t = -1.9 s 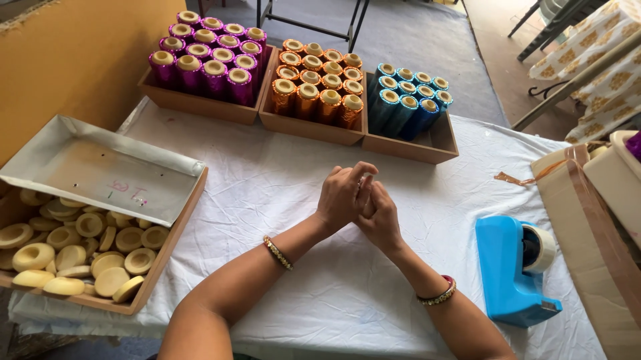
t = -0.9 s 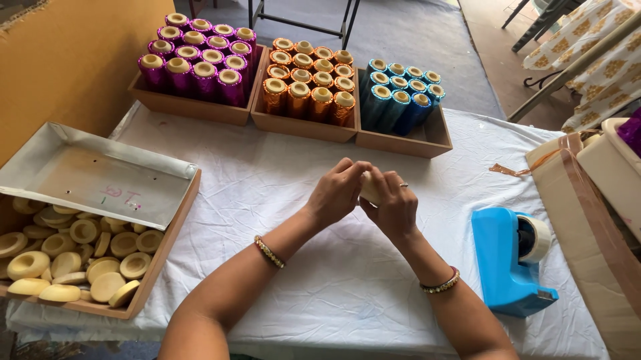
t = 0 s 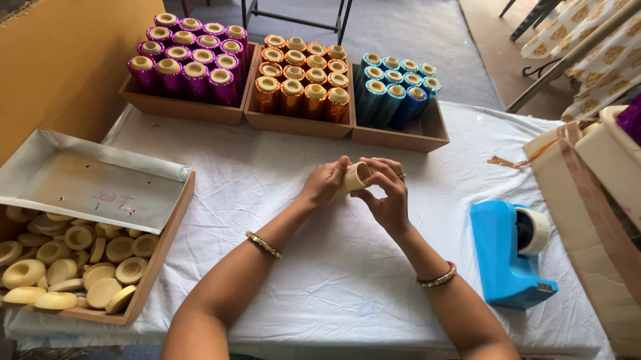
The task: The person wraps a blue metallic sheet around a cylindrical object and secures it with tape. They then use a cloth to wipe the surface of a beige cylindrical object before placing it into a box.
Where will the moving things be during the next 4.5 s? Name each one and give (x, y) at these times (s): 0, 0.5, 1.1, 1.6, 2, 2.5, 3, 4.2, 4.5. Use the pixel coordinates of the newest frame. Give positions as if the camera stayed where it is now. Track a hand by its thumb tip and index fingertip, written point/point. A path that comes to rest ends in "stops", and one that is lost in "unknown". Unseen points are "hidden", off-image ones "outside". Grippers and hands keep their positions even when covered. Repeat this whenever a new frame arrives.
beige cylindrical tube: (354, 178) (355, 184) (347, 182) (349, 191) hidden hidden hidden hidden hidden
small white cloth: hidden hidden hidden (338, 168) (345, 167) (360, 190) (365, 189) (349, 178) (349, 204)
left hand: (346, 159)/(352, 172) (362, 172)/(361, 159) (350, 162)/(347, 172) (322, 152)/(334, 159) (374, 180)/(378, 167) (359, 168)/(371, 172) (372, 176)/(373, 170) (385, 205)/(391, 189) (366, 168)/(371, 163)
right hand: (349, 191)/(366, 184) (348, 191)/(362, 186) (349, 193)/(360, 181) (349, 195)/(351, 173) (350, 199)/(353, 191) (342, 207)/(351, 190) (341, 209)/(350, 190) (351, 197)/(359, 178) (342, 210)/(352, 193)

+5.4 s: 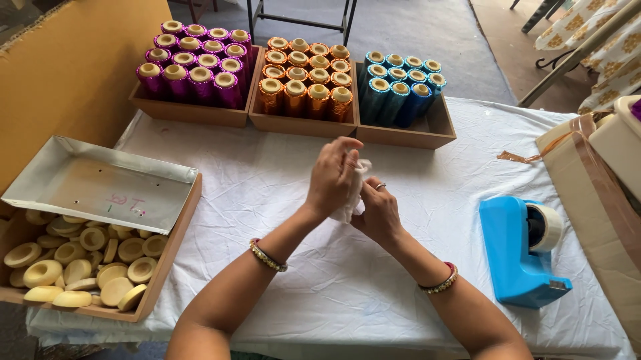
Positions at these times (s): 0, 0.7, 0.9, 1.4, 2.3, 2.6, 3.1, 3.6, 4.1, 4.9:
small white cloth: (352, 192) (353, 199) (353, 201) hidden hidden (366, 211) (345, 204) (364, 166) (353, 197) (354, 195)
left hand: (359, 154)/(358, 146) (369, 175)/(367, 175) (365, 170)/(370, 176) (373, 185)/(373, 179) (386, 188)/(379, 179) (377, 195)/(393, 171) (362, 166)/(363, 167) (378, 200)/(388, 192) (360, 163)/(368, 170) (359, 163)/(367, 176)
right hand: (344, 208)/(352, 190) (347, 203)/(353, 190) (343, 207)/(353, 183) (348, 205)/(356, 193) (348, 210)/(356, 205) (353, 203)/(357, 191) (343, 208)/(353, 187) (353, 199)/(361, 188) (347, 205)/(359, 192) (344, 206)/(354, 188)

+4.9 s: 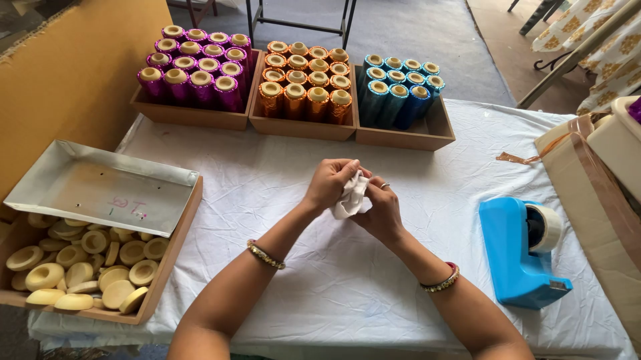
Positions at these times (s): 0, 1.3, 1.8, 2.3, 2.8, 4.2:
beige cylindrical tube: hidden (341, 186) (357, 192) (350, 190) hidden (341, 187)
small white cloth: (353, 196) (373, 189) (370, 193) (367, 196) (365, 200) (332, 186)
left hand: (357, 164)/(366, 177) (382, 187)/(380, 173) (351, 170)/(349, 177) (339, 158)/(339, 166) (366, 176)/(365, 172) (335, 164)/(332, 174)
right hand: (343, 207)/(353, 189) (370, 187)/(365, 176) (345, 202)/(361, 177) (345, 202)/(355, 181) (349, 202)/(357, 187) (343, 201)/(351, 182)

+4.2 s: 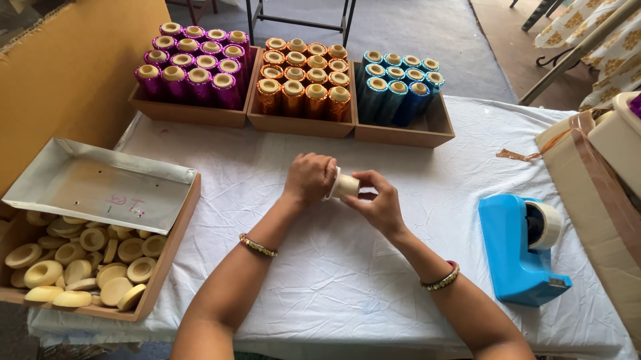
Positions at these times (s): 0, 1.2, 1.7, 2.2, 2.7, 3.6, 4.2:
small white cloth: (333, 184) (327, 183) (330, 180) (336, 186) (338, 193) (328, 180) (339, 196)
left hand: (336, 161)/(333, 172) (330, 155)/(329, 171) (331, 153)/(330, 171) (338, 158)/(336, 175) (343, 162)/(340, 180) (333, 154)/(336, 169) (348, 164)/(346, 179)
right hand: (344, 198)/(352, 180) (341, 200)/(353, 179) (339, 199)/(349, 176) (338, 206)/(342, 186) (340, 204)/(342, 189) (335, 203)/(346, 175) (343, 203)/(343, 195)

